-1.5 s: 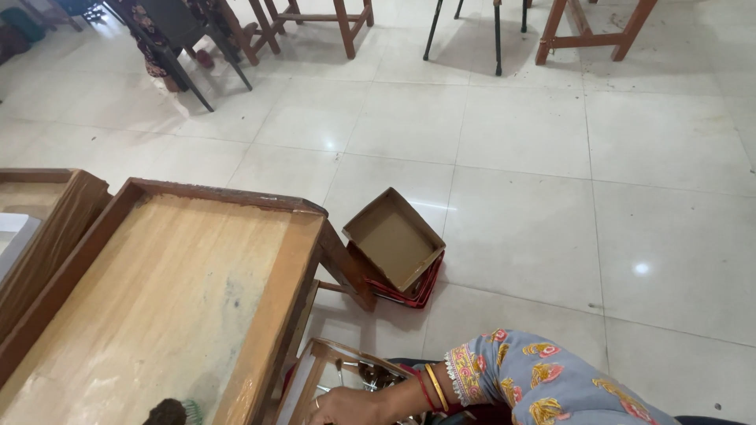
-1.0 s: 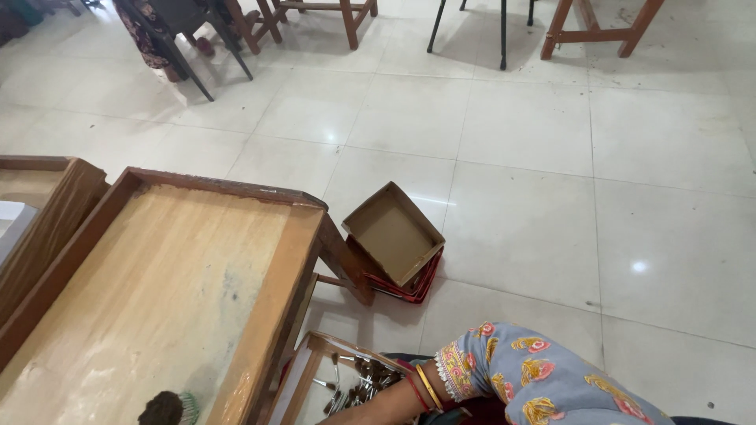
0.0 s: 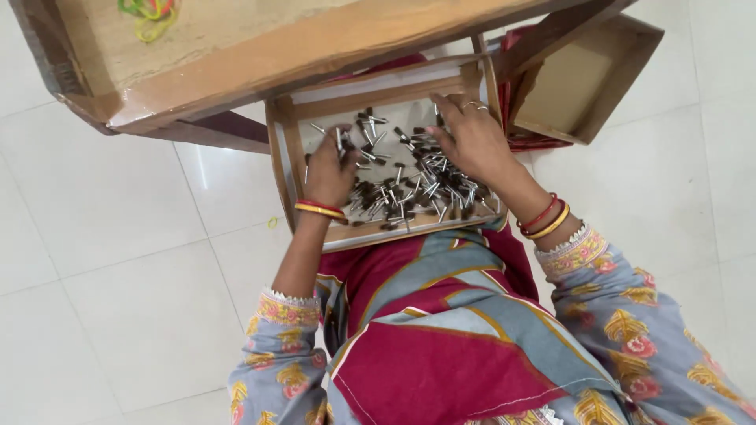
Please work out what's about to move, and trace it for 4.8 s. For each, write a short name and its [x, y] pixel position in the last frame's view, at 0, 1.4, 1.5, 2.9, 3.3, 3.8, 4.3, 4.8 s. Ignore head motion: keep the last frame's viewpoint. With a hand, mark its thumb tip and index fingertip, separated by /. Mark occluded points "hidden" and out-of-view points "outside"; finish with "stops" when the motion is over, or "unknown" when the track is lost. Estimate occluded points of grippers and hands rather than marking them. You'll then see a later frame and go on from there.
bunch of small brush heads with metal ferrules: [344, 144] [377, 192] [381, 196] [379, 202] [381, 204] [369, 182] [303, 146] [390, 178]
left hand: [356, 149]/[347, 127] [382, 171]/[386, 152] [388, 176]/[390, 153] [384, 185]/[384, 173] [388, 187]/[388, 166] [382, 176]/[384, 162] [310, 165]/[304, 144] [390, 184]/[389, 176]
right hand: [421, 139]/[423, 103] [376, 218]/[351, 160] [376, 220]/[349, 160] [376, 233]/[347, 165] [373, 230]/[337, 167] [381, 174]/[372, 163] [371, 156]/[368, 129] [394, 148]/[379, 135]

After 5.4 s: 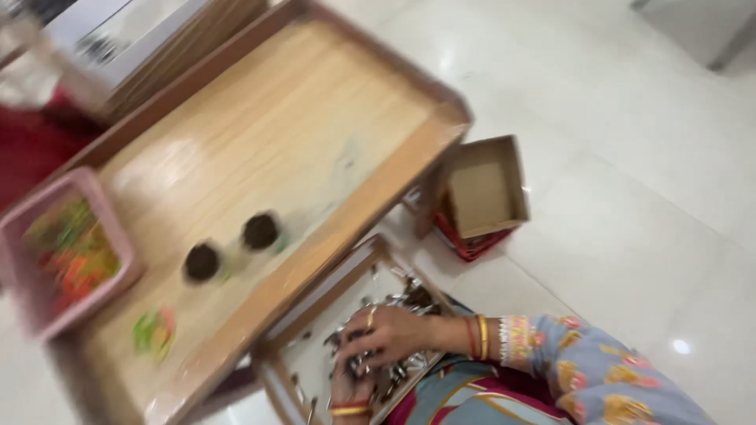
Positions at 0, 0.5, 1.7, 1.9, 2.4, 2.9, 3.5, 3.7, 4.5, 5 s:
bunch of small brush heads with metal ferrules: [360, 358] hidden [354, 342] [361, 349] [318, 342] [387, 357] [370, 352] [369, 350] [370, 352] [355, 344]
left hand: [433, 319]/[439, 310] [536, 367]/[546, 369] [348, 326]/[354, 313] [360, 331]/[359, 312] [320, 354]/[306, 334] [386, 372]/[385, 366] [374, 337]/[370, 320] [373, 334]/[364, 311] [368, 334]/[368, 317] [371, 337]/[325, 308]
right hand: [366, 368]/[342, 351] [358, 328]/[355, 319] [350, 319]/[337, 320] [359, 372]/[321, 345] [339, 325]/[332, 316] [358, 322]/[337, 324] [370, 380]/[324, 336] [371, 375]/[321, 338] [364, 375]/[327, 346] [363, 347]/[343, 347]

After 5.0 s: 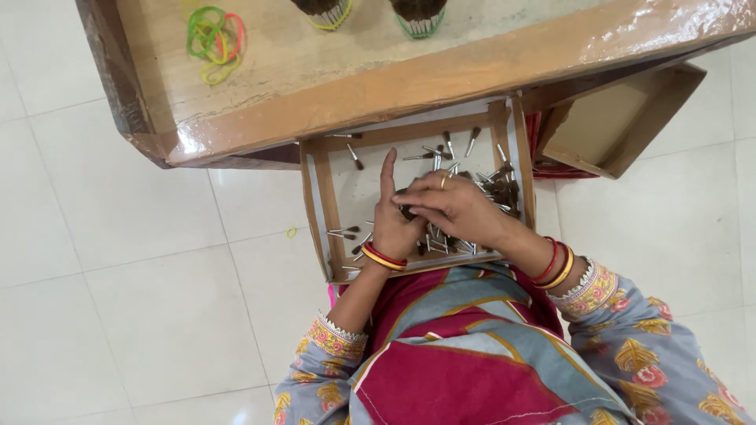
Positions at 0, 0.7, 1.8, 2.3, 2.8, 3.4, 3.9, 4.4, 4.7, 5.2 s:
bunch of small brush heads with metal ferrules: [409, 207] [419, 210] [390, 195] [416, 223] [411, 205] [410, 213] [415, 210] [411, 213] [412, 218] [409, 196]
left hand: [424, 208]/[393, 151] [437, 221]/[420, 169] [389, 174]/[385, 167] [417, 205]/[417, 178] [427, 209]/[381, 148] [416, 200]/[415, 177] [428, 215]/[384, 154] [418, 194]/[420, 178] [421, 211]/[420, 170] [427, 211]/[392, 148]
right hand: [418, 216]/[401, 205] [411, 240]/[388, 202] [401, 229]/[403, 197] [405, 236]/[388, 189] [415, 208]/[402, 193] [417, 221]/[410, 197] [419, 219]/[404, 203] [429, 206]/[420, 191] [413, 245]/[381, 198] [416, 209]/[403, 194]

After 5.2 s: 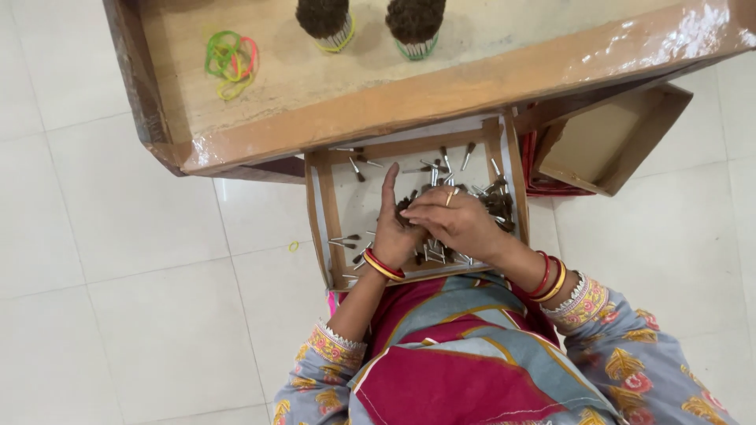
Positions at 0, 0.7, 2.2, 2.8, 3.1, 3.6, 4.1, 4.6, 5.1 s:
bunch of small brush heads with metal ferrules: [410, 210] [409, 219] [401, 209] [406, 206] [403, 206] [377, 191] [354, 159] [355, 174] [391, 231]
left hand: [428, 225]/[395, 165] [409, 202]/[413, 188] [419, 218]/[411, 177] [430, 217]/[390, 164] [423, 214]/[402, 170] [377, 201]/[381, 183] [368, 160]/[359, 150] [354, 181]/[356, 151] [389, 237]/[386, 227]
right hand: [417, 223]/[404, 208] [414, 240]/[398, 207] [425, 220]/[404, 212] [407, 236]/[392, 218] [422, 221]/[408, 214] [389, 194]/[383, 177] [379, 167]/[379, 151] [395, 220]/[384, 216] [405, 208]/[391, 196]

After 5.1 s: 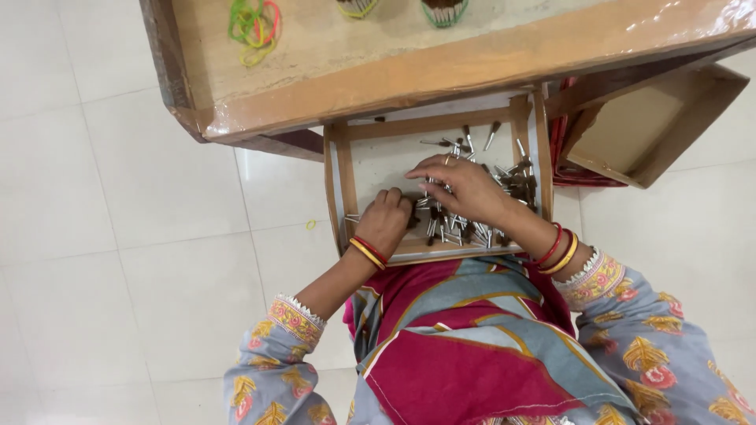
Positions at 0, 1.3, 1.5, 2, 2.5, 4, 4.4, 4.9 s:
bunch of small brush heads with metal ferrules: [409, 214] [371, 225] [374, 235] [394, 201] [430, 217] [445, 189] [437, 187] hidden
left hand: [407, 220]/[404, 209] [365, 229]/[363, 216] [374, 242]/[368, 229] [412, 202]/[410, 186] [437, 198]/[440, 176] [450, 179]/[453, 161] [445, 173]/[452, 154] [553, 220]/[562, 203]
right hand: [424, 190]/[411, 177] [399, 220]/[390, 209] [391, 232]/[385, 219] [427, 196]/[431, 187] [423, 237]/[401, 176] [463, 171]/[457, 161] [432, 216]/[427, 150] [481, 174]/[506, 114]

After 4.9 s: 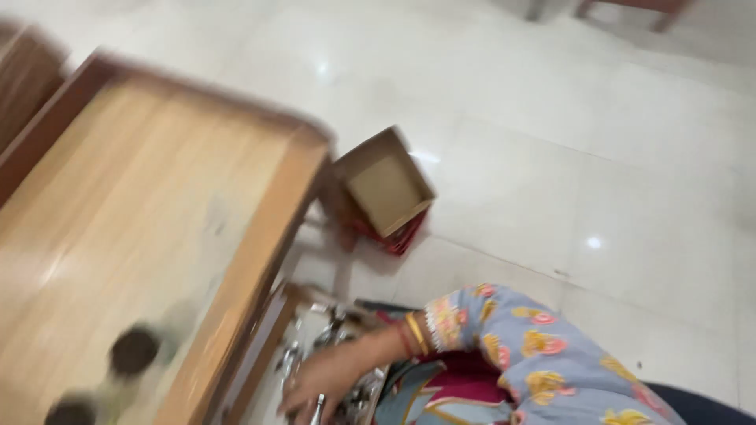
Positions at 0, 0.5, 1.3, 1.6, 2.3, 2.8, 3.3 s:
bunch of small brush heads with metal ferrules: hidden hidden [329, 350] [340, 360] [326, 345] [341, 338] [334, 353]
left hand: [428, 288]/[423, 270] [437, 307]/[430, 269] [330, 335]/[324, 319] [341, 344]/[328, 321] [340, 347]/[316, 329] [347, 338]/[340, 332] [335, 342]/[324, 322]
right hand: [340, 340]/[309, 301] [398, 250]/[386, 226] [337, 339]/[324, 339] [345, 385]/[297, 373] [337, 293]/[317, 306] [332, 359]/[287, 348] [354, 376]/[289, 353]

